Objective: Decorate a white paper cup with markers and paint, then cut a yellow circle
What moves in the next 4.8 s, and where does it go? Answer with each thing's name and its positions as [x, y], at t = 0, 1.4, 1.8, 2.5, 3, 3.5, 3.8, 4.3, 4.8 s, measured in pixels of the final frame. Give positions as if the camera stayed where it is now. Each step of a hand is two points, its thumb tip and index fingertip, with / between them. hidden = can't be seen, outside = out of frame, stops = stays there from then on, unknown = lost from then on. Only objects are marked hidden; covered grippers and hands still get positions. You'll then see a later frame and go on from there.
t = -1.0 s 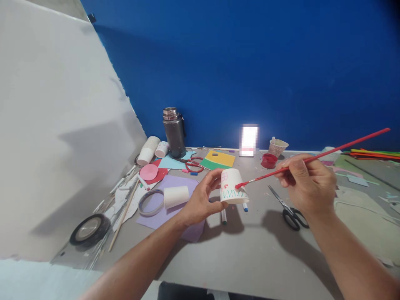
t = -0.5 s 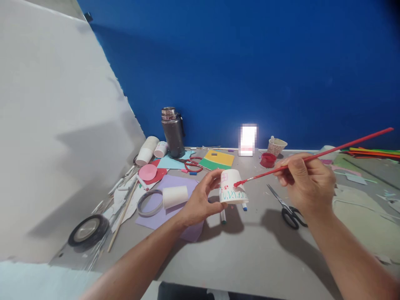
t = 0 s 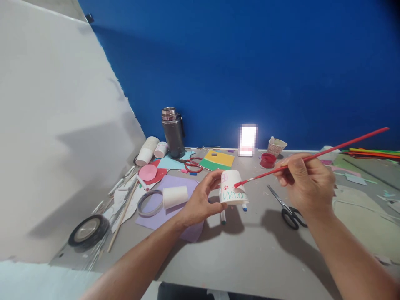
long red paintbrush: [311, 157] [307, 157] [305, 157] [309, 156] [307, 156] [310, 155] [323, 152] [260, 194] [263, 188]
left hand: [231, 207]/[228, 175] [229, 209]/[228, 176] [229, 208]/[228, 176] [230, 209]/[228, 176] [230, 210]/[229, 177] [230, 209]/[227, 176] [230, 207]/[225, 175] [232, 206]/[222, 174] [237, 206]/[236, 163]
right hand: [290, 156]/[280, 167] [286, 158]/[278, 167] [287, 158]/[279, 167] [290, 156]/[280, 165] [286, 158]/[277, 167] [291, 156]/[280, 166] [303, 147]/[291, 157] [238, 201]/[237, 169] [242, 197]/[243, 166]

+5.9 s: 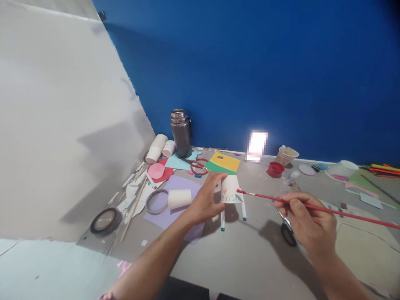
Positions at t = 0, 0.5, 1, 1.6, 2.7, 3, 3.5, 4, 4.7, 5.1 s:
decorated white paper cup: [231, 189] [232, 192] [232, 192] [233, 193] [233, 195] [233, 193] [233, 193] [236, 193] [247, 208] [243, 205]
long red paintbrush: [317, 208] [316, 211] [317, 210] [319, 211] [318, 212] [320, 211] [319, 211] [332, 229] [280, 221] [280, 216]
left hand: [224, 202]/[229, 176] [225, 205]/[231, 178] [223, 205]/[231, 179] [225, 206]/[233, 180] [227, 208]/[234, 181] [228, 208]/[233, 181] [226, 208]/[231, 180] [233, 211]/[233, 178] [245, 237]/[245, 186] [239, 224]/[242, 188]
right hand: [291, 200]/[283, 200] [284, 203]/[277, 203] [288, 204]/[280, 204] [286, 204]/[278, 203] [286, 204]/[277, 204] [288, 204]/[280, 203] [290, 204]/[283, 203] [291, 200]/[285, 191] [256, 228]/[258, 191] [258, 221]/[259, 191]

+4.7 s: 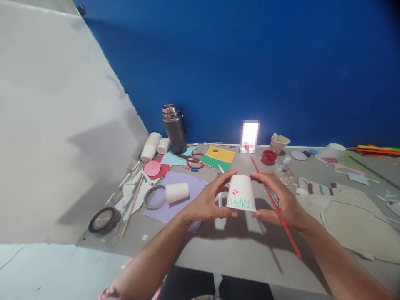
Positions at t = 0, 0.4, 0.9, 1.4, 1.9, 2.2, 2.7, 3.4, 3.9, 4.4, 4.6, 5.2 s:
decorated white paper cup: [241, 193] [238, 190] [230, 181] [231, 182] [231, 183] [230, 184] stops
long red paintbrush: [273, 201] [272, 196] [310, 188] [310, 194] [306, 195] [306, 195] [307, 195] [311, 196] [312, 195] stops
left hand: [240, 219]/[238, 172] [235, 208]/[235, 174] [228, 198]/[226, 170] [230, 198]/[226, 171] [229, 200]/[227, 171] [228, 200]/[227, 172] [228, 201]/[229, 172] stops
right hand: [251, 211]/[251, 176] [252, 204]/[252, 175] [300, 186]/[286, 183] [283, 191]/[280, 189] [281, 192]/[277, 192] [282, 193]/[277, 192] [281, 192]/[276, 192] [281, 192]/[277, 193] [282, 190]/[277, 192] [281, 192]/[276, 193] [281, 192]/[276, 193] [278, 192]/[274, 195]

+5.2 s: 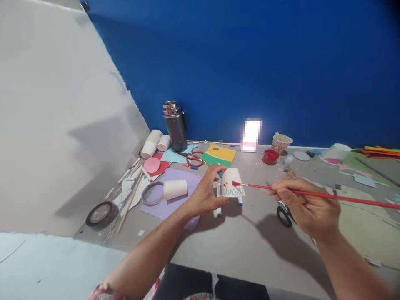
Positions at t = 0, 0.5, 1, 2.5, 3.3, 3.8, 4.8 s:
long red paintbrush: [316, 194] [319, 192] [317, 195] [319, 191] [322, 192] [324, 192] [326, 191]
right hand: [278, 189]/[273, 192] [281, 188]/[276, 188] [279, 190]/[274, 191] [285, 188]/[280, 188] [285, 188]/[280, 189] [289, 186]/[283, 188] [290, 187]/[283, 190]

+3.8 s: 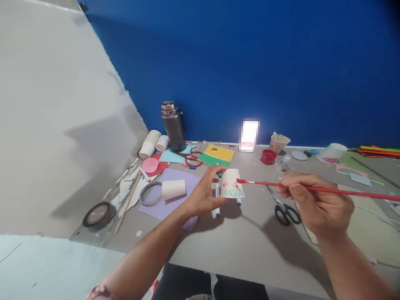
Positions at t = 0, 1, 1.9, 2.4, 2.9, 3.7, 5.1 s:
long red paintbrush: [321, 190] [323, 190] [330, 183] [334, 184] [332, 184] [333, 185] [338, 184]
right hand: [287, 185]/[281, 187] [288, 186]/[281, 189] [302, 178]/[294, 179] [306, 178]/[296, 180] [301, 179]/[292, 181] [303, 180]/[293, 181] [307, 180]/[296, 183]

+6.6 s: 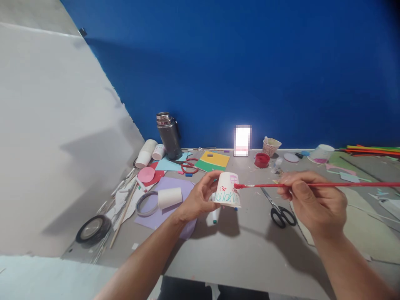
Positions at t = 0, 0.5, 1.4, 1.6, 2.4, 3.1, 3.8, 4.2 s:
long red paintbrush: [321, 185] [324, 184] [319, 193] [316, 197] [315, 199] [315, 199] [315, 197] [320, 190]
right hand: [292, 182]/[284, 185] [296, 181]/[287, 184] [293, 190]/[287, 189] [290, 193]/[285, 194] [290, 196]/[282, 198] [291, 196]/[283, 199] [293, 195]/[284, 198] [301, 186]/[290, 185]

